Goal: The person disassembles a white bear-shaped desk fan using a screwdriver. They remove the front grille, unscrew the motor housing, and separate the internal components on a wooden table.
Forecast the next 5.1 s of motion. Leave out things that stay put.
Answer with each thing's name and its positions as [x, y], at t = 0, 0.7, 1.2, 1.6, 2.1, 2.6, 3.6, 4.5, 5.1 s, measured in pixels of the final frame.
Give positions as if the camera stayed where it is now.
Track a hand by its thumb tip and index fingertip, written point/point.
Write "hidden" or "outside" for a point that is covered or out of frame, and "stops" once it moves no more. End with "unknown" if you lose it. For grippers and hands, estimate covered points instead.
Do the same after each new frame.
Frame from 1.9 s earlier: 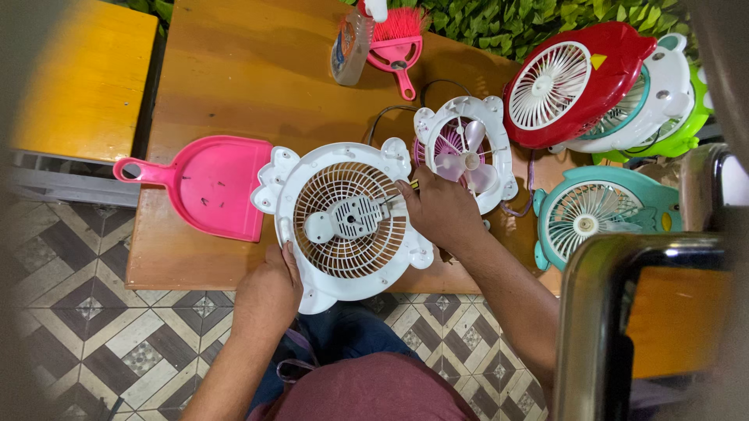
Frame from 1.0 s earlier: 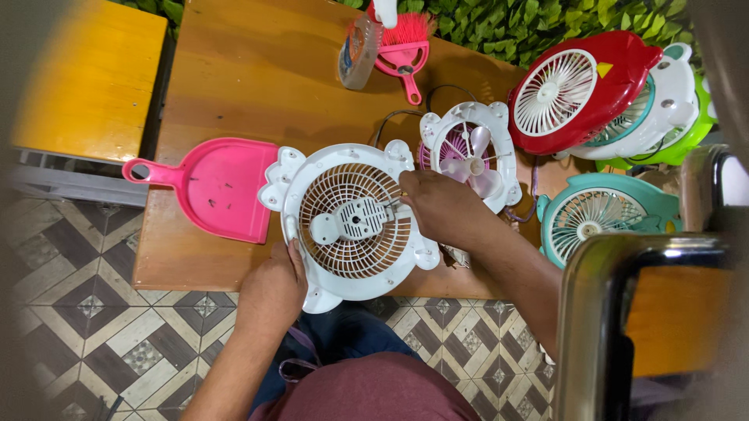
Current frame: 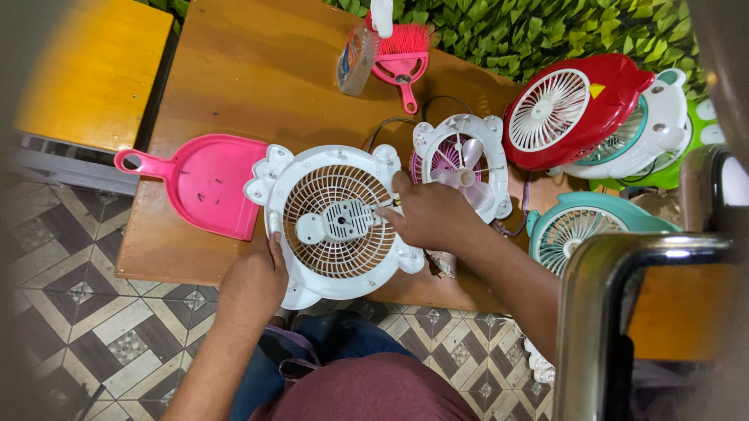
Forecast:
left hand: [278, 238]/[271, 256] [272, 230]/[269, 246] [273, 232]/[268, 241] [276, 227]/[269, 238] [272, 222]/[267, 233] [272, 223]/[270, 247] [272, 239]/[266, 252] [282, 268]/[284, 283] [283, 269]/[282, 279]

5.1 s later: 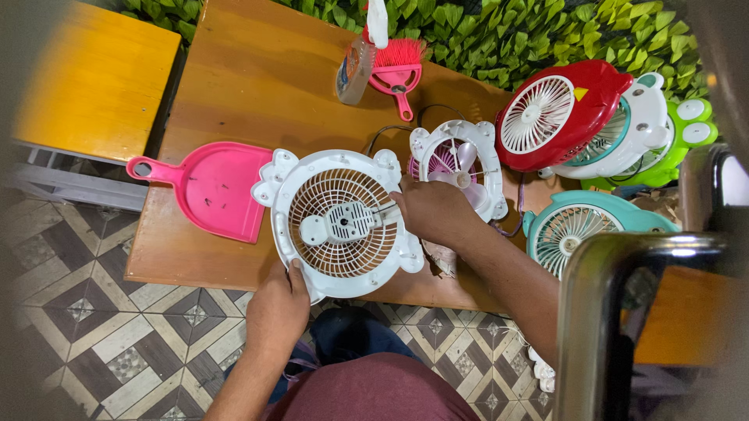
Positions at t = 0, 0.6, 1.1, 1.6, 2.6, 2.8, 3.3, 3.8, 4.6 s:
yellow and black screwdriver: [393, 205] [390, 206] [395, 207] [395, 208] [405, 211] [401, 213] [406, 220] stops
left hand: [297, 265]/[295, 277] [300, 263]/[295, 274] [301, 264]/[301, 278] [303, 274]/[306, 285] [309, 273]/[282, 259] [304, 251]/[291, 251] [308, 256]/[293, 254] stops
right hand: [393, 199]/[411, 194] [395, 208]/[410, 198] [397, 199]/[412, 196] [396, 203]/[413, 199] [402, 220]/[416, 206] [405, 213]/[415, 212] [410, 214]/[427, 223] [408, 222]/[416, 213] [415, 222]/[430, 227]

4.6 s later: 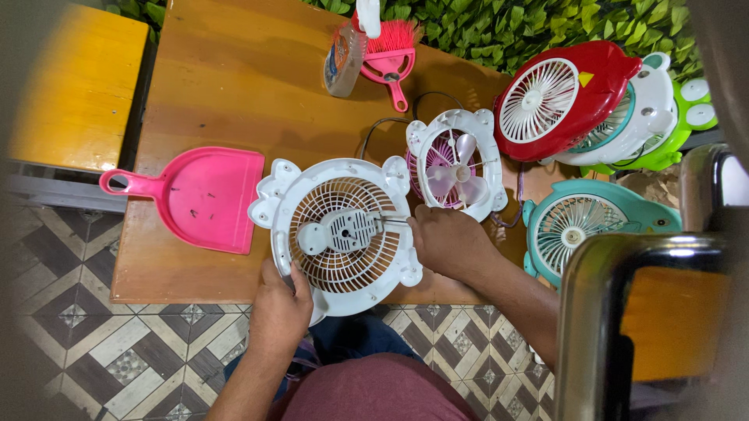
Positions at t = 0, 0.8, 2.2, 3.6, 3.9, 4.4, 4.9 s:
yellow and black screwdriver: [405, 222] [408, 220] [406, 226] [400, 228] [390, 231] [391, 227] [393, 224]
left hand: [298, 267]/[283, 270] [298, 264]/[283, 268] [286, 227]/[270, 227] [294, 207]/[277, 207] [289, 215]/[269, 202] [287, 221]/[267, 208] [286, 228]/[263, 211]
right hand: [411, 225]/[427, 229] [404, 224]/[409, 216] [403, 224]/[419, 224] [398, 235]/[415, 228] [386, 241]/[398, 225] [388, 239]/[401, 228] [392, 229]/[405, 222]

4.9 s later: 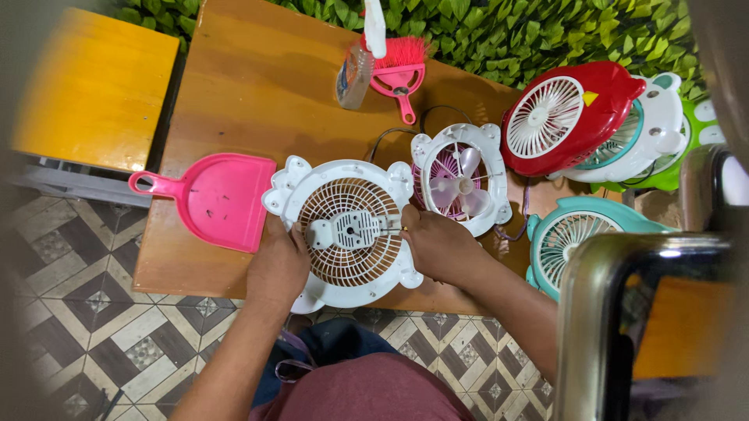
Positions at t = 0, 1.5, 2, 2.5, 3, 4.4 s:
left hand: [298, 229]/[277, 212] [293, 227]/[287, 238] [294, 228]/[281, 237] [295, 227]/[284, 238] stops

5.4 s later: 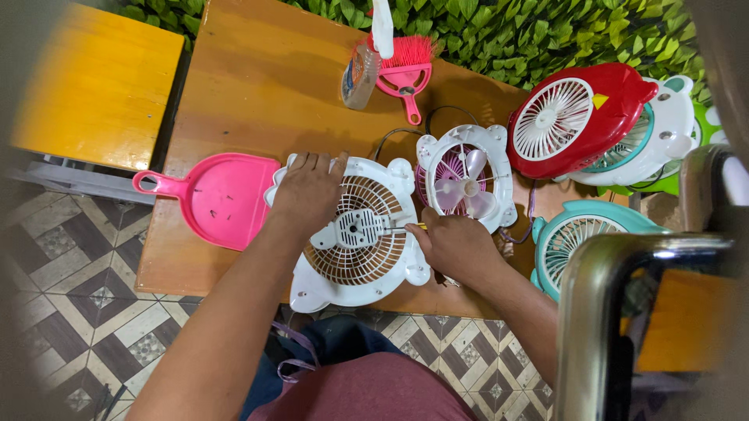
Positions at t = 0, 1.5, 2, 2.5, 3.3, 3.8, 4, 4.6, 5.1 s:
left hand: [339, 190]/[340, 152] [311, 197]/[325, 163] stops
right hand: [409, 231]/[434, 228] [403, 226]/[411, 217] [406, 224]/[414, 217] [408, 226]/[424, 224] [413, 232]/[418, 221] [407, 233]/[424, 225] [409, 229]/[413, 219] [410, 239]/[419, 223] [417, 231]/[420, 222]

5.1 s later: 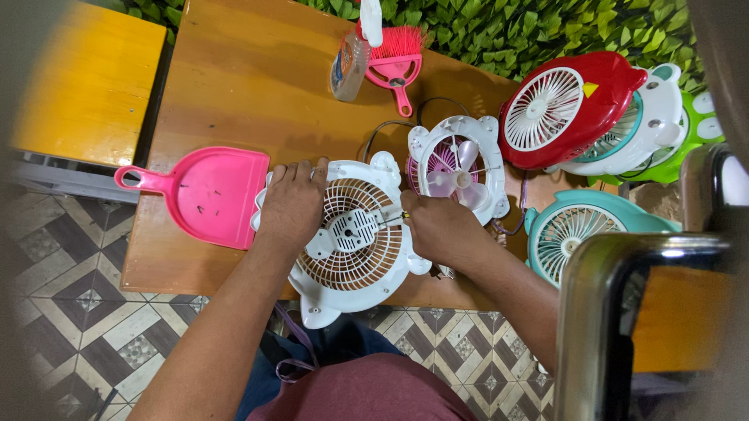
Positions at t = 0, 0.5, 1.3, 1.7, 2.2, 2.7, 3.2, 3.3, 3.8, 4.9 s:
yellow and black screwdriver: [404, 215] [402, 220] [493, 269] [466, 265] [475, 266] [442, 245] [428, 236] [425, 236] [415, 228] [424, 237]
left hand: [307, 192]/[318, 158] [308, 193]/[318, 156] [363, 260]/[350, 210] [357, 256]/[347, 211] [348, 248]/[347, 214] [347, 250]/[349, 216] [346, 251]/[349, 216] [346, 252]/[349, 217] [351, 258]/[349, 217] [346, 251]/[350, 217]
right hand: [413, 223]/[416, 214] [404, 230]/[419, 217] [494, 271]/[495, 266] [467, 273]/[474, 270] [475, 273]/[485, 271] [447, 253]/[455, 243] [431, 246]/[437, 234] [427, 246]/[434, 233] [414, 238]/[421, 223] [417, 243]/[437, 233]

